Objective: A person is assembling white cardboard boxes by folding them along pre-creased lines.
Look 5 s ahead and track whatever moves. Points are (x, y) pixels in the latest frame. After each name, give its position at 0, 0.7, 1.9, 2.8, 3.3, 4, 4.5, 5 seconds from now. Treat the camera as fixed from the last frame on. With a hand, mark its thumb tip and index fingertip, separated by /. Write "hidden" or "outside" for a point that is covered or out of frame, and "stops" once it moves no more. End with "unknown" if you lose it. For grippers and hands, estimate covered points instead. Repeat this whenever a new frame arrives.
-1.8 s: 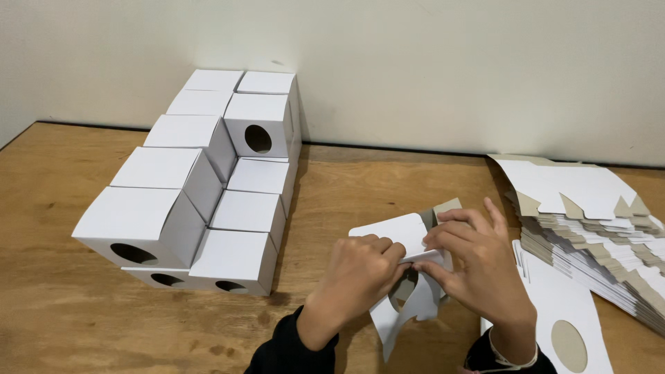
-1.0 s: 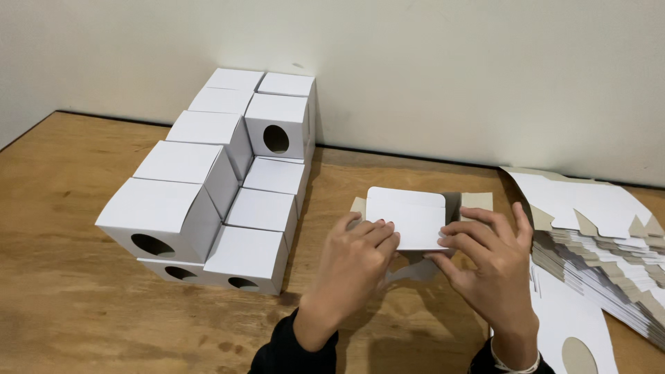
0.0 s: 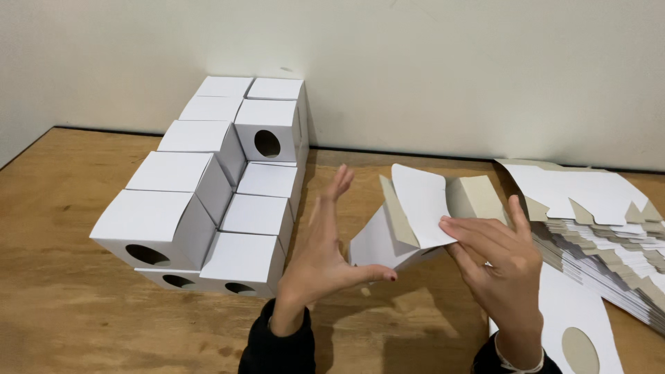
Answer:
white cardboard box with oval window and open flaps: (418, 221) (419, 249) (414, 251) (396, 239) (399, 197) (386, 193) (373, 200) (395, 210)
left hand: (396, 279)/(343, 167) (399, 290)/(395, 210) (409, 267)/(387, 201) (392, 251)/(366, 191) (391, 221)/(385, 228) (399, 234)/(390, 226) (376, 244)/(369, 229) (411, 247)/(408, 233)
right hand: (455, 234)/(443, 231) (456, 257)/(420, 221) (401, 252)/(406, 257) (428, 258)/(425, 249) (419, 230)/(417, 222) (415, 231)/(427, 194) (421, 241)/(411, 213) (452, 211)/(450, 186)

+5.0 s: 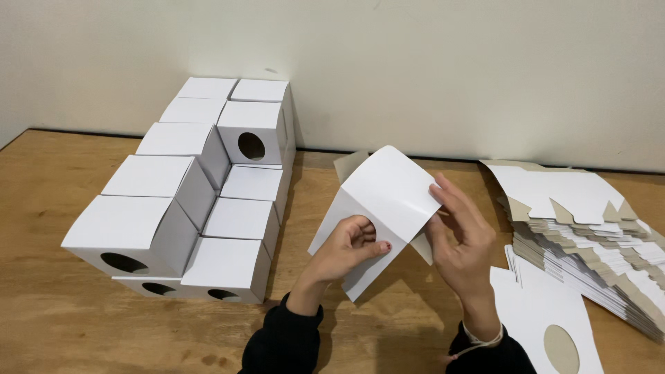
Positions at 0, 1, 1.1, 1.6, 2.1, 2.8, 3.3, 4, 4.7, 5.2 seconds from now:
white cardboard box with oval window and open flaps: (379, 213) (382, 284) (383, 294) (401, 307) (389, 304) (389, 285) (385, 305) (383, 295) (389, 302) (378, 288)
left hand: (395, 250)/(392, 236) (368, 236)/(372, 222) (371, 238)/(379, 228) (391, 256)/(395, 245) (387, 251)/(387, 255) (394, 251)/(378, 256) (369, 253)/(373, 250) (369, 260)/(374, 230) (367, 231)/(371, 223) (391, 266)/(388, 235)
right hand: (435, 214)/(432, 188) (422, 240)/(422, 224) (421, 247)/(421, 228) (423, 249)/(416, 248) (416, 279)/(402, 259) (402, 249)/(408, 250) (426, 257)/(426, 257) (427, 242)/(425, 235) (413, 256)/(416, 239) (400, 260)/(402, 233)

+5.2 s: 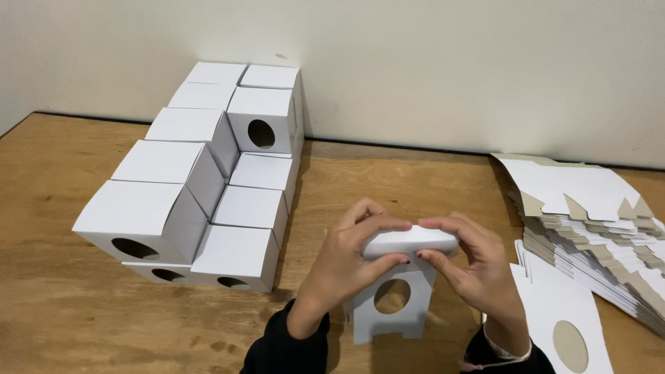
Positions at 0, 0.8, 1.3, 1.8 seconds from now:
white cardboard box with oval window and open flaps: (396, 280) (400, 277) (401, 293) (401, 276)
left hand: (410, 258)/(408, 227) (416, 246)/(392, 249) (385, 238)/(395, 238) (402, 250)/(403, 206)
right hand: (419, 252)/(421, 225) (423, 246)/(433, 252) (441, 246)/(451, 242) (436, 244)/(434, 226)

